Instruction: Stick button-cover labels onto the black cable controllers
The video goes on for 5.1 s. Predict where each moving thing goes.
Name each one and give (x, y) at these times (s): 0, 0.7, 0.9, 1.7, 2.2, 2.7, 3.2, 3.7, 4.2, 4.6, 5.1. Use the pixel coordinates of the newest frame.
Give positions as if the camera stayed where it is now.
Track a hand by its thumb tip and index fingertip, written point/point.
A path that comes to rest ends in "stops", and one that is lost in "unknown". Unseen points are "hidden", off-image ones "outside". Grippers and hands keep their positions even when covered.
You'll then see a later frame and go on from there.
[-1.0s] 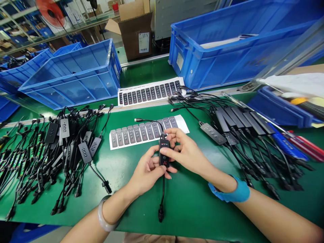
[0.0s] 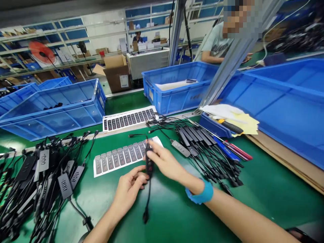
black cable controller: hidden hidden hidden (98, 143) (140, 169) (144, 172) (145, 172) (145, 172) (146, 172) (146, 172) (144, 169)
black button-cover label: hidden (152, 145) (152, 137) (146, 144) (143, 164) (143, 171) (143, 171) (143, 171) (143, 171) (144, 172) (143, 169)
left hand: (145, 174)/(148, 169) (138, 176)/(134, 159) (92, 173)/(85, 165) (104, 148)/(101, 142) (148, 180)/(145, 164) (150, 184)/(148, 166) (150, 184)/(148, 166) (150, 184)/(148, 166) (150, 183)/(149, 166) (151, 182)/(149, 164) (152, 183)/(150, 168)
right hand: (151, 151)/(146, 141) (154, 137)/(155, 139) (159, 133)/(162, 134) (155, 142)/(157, 142) (145, 153)/(150, 154) (140, 162)/(144, 162) (140, 162)/(144, 162) (141, 162)/(145, 161) (140, 163)/(144, 161) (141, 164)/(143, 162) (138, 180)/(137, 154)

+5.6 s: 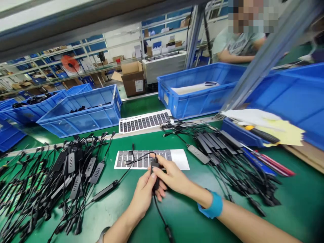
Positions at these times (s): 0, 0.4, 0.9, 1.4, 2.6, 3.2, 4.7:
black cable controller: (155, 174) (185, 124) hidden hidden (219, 140) stops
black cable controller: (104, 192) (104, 192) hidden hidden (161, 175) (163, 176) (163, 176)
black button-cover label: hidden hidden hidden (178, 141) (163, 174) stops
left hand: (158, 171)/(162, 177) (139, 185)/(141, 169) (118, 167)/(119, 157) (103, 183)/(102, 178) (170, 188)/(164, 169) stops
right hand: (152, 165)/(147, 158) (181, 116)/(174, 107) (178, 152)/(177, 153) (185, 138)/(188, 137) (161, 166)/(164, 165) (161, 167)/(164, 166) (162, 169)/(163, 166)

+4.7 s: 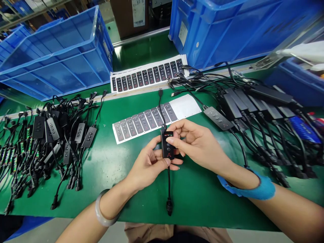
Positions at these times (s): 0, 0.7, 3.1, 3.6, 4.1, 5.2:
black cable controller: (167, 145) (166, 144) hidden hidden hidden (264, 105)
white sheet of button labels: (155, 118) (155, 118) hidden hidden (145, 126) (143, 125)
black button-cover label: hidden hidden hidden hidden (158, 124) (172, 122)

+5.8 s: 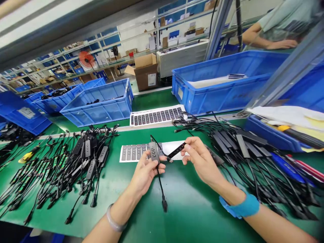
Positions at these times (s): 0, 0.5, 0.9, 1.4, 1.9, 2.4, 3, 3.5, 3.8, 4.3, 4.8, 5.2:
black cable controller: (154, 153) (169, 168) (171, 168) (172, 168) (172, 168) (172, 169) (171, 172) (178, 164) (219, 110) (215, 124) (210, 136) (210, 136)
black button-cover label: (177, 151) (172, 168) (172, 168) (172, 167) (172, 168) (172, 170) (171, 172) (178, 164) hidden hidden hidden (210, 135)
black button-cover label: (161, 151) (161, 151) (161, 151) (161, 151) (161, 151) (161, 151) (161, 151) (161, 151) (161, 151) (159, 154) (168, 149) (170, 146)
left hand: (161, 161)/(155, 152) (177, 181)/(174, 163) (179, 180)/(175, 164) (178, 181)/(175, 164) (179, 180)/(176, 164) (179, 179)/(176, 165) (176, 174)/(179, 178) unknown
right hand: (184, 145)/(185, 146) (170, 158)/(171, 158) (170, 159)/(172, 158) (171, 159)/(171, 158) (170, 160)/(171, 158) (171, 160)/(172, 153) (169, 158)/(168, 164) (179, 154)/(170, 139) (219, 111)/(213, 103) (158, 143)/(160, 147) (175, 144)/(176, 146) (178, 144)/(180, 145)

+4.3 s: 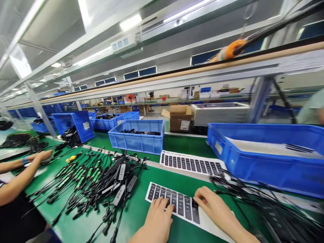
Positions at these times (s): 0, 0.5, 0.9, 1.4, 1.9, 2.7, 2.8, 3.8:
black cable controller: (279, 202) (274, 218) stops
black cable controller: hidden hidden (142, 159) (200, 216) (207, 231) (211, 236) stops
white sheet of button labels: (187, 209) (181, 199) stops
black button-cover label: (195, 211) (209, 208) (214, 206) (220, 215) (213, 230) (213, 233) (213, 233) (211, 237)
left hand: (170, 223)/(175, 207) (125, 173)/(123, 172) (148, 160)/(147, 158) (205, 226)/(200, 218) outside/(213, 229) outside/(217, 232) outside/(218, 232) outside/(216, 233)
right hand: (195, 195)/(196, 201) (221, 206)/(221, 209) (226, 207)/(226, 210) (226, 207)/(230, 212) (211, 215)/(214, 220) (211, 220)/(214, 223) (211, 220)/(214, 223) (209, 224)/(211, 217)

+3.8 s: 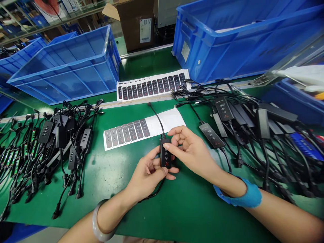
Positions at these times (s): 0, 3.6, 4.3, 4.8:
black cable controller: (165, 154) hidden (215, 135) (215, 135)
black cable controller: hidden (148, 143) (163, 162) (164, 146)
black button-cover label: (145, 128) (170, 122) (145, 132) (156, 136)
left hand: (175, 168)/(171, 146) (160, 152)/(157, 145) (164, 162)/(165, 165) (164, 151)/(166, 154)
right hand: (164, 145)/(167, 137) (185, 120)/(183, 118) (161, 146)/(151, 139) (182, 125)/(171, 117)

